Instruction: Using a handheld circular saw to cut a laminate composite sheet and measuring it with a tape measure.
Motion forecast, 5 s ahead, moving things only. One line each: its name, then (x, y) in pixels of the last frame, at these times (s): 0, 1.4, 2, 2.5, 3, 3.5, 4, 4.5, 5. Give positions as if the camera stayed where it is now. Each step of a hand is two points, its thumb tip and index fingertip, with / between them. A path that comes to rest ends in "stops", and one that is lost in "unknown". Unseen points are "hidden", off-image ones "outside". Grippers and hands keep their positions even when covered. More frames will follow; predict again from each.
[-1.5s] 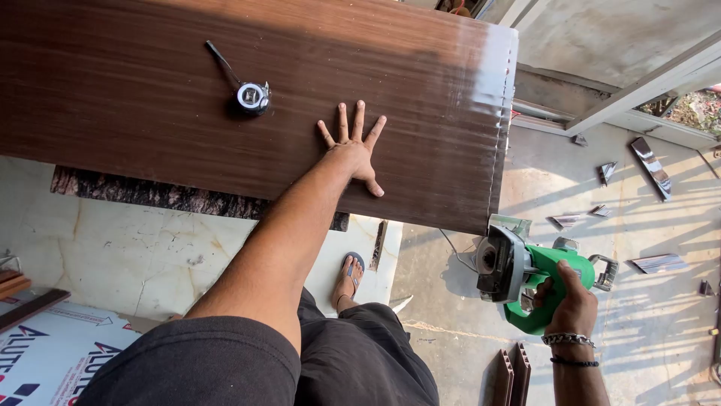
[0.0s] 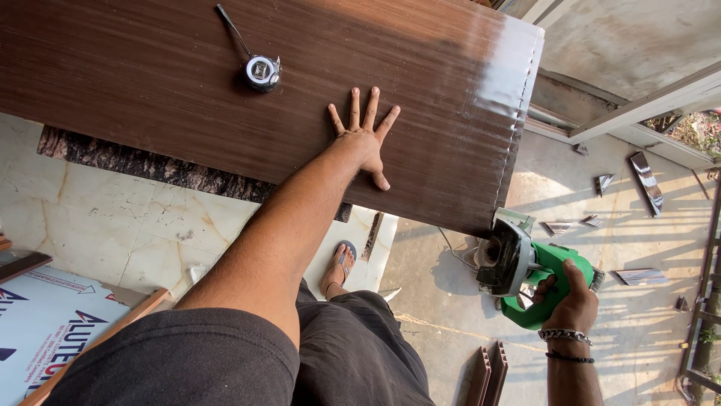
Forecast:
green handheld circular saw: (527, 270) (530, 255) (529, 256) (526, 250) (526, 244) (527, 238) (529, 231) (531, 224) (530, 216)
right hand: (569, 262)/(556, 270) (572, 245)/(560, 252) (570, 247)/(558, 254) (569, 239)/(556, 246) (568, 232)/(557, 239) (571, 225)/(559, 232) (574, 218)/(561, 226) (573, 210)/(561, 220) (574, 203)/(562, 210)

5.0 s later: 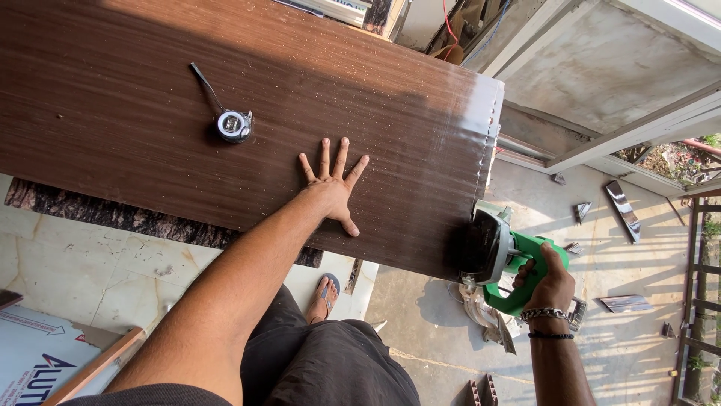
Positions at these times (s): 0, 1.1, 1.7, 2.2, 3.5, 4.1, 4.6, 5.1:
green handheld circular saw: (507, 257) (509, 235) (508, 223) (508, 215) (508, 191) (507, 180) (507, 173) (508, 165)
left hand: (354, 239)/(364, 156) (352, 235)/(362, 152) (350, 233)/(360, 151) (349, 231)/(360, 148) (348, 225)/(358, 145) (346, 222)/(358, 143) stops
right hand: (546, 245)/(536, 251) (544, 219)/(536, 224) (542, 208)/(532, 217) (541, 199)/(532, 209) (542, 174)/(532, 185) (541, 162)/(532, 174) (541, 155)/(531, 167) (542, 148)/(533, 160)

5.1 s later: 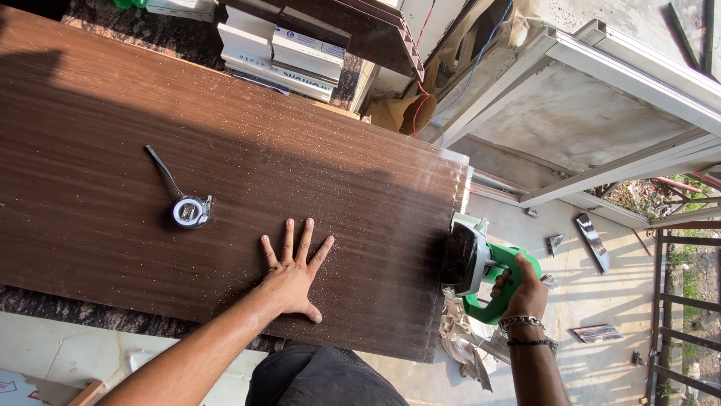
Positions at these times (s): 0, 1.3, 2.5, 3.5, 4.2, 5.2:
green handheld circular saw: (486, 267) (486, 242) (487, 220) (490, 207) (492, 200) (492, 187)
left hand: (316, 328)/(330, 238) (315, 323)/(329, 233) (315, 317)/(327, 229) (317, 316)/(328, 229) stops
right hand: (519, 256)/(511, 264) (520, 230)/(512, 239) (521, 205)/(513, 214) (525, 194)/(518, 202) (526, 185)/(520, 193) (527, 170)/(521, 180)

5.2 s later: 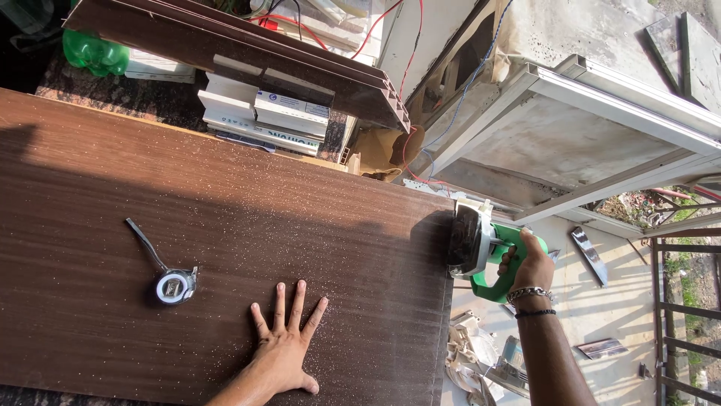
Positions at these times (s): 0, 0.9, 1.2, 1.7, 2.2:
green handheld circular saw: (490, 247) (492, 239) (493, 236) (493, 229) (499, 214)
right hand: (524, 231)/(519, 240) (526, 222)/(519, 233) (527, 218)/(521, 230) (528, 211)/(520, 223) (543, 193)/(531, 206)

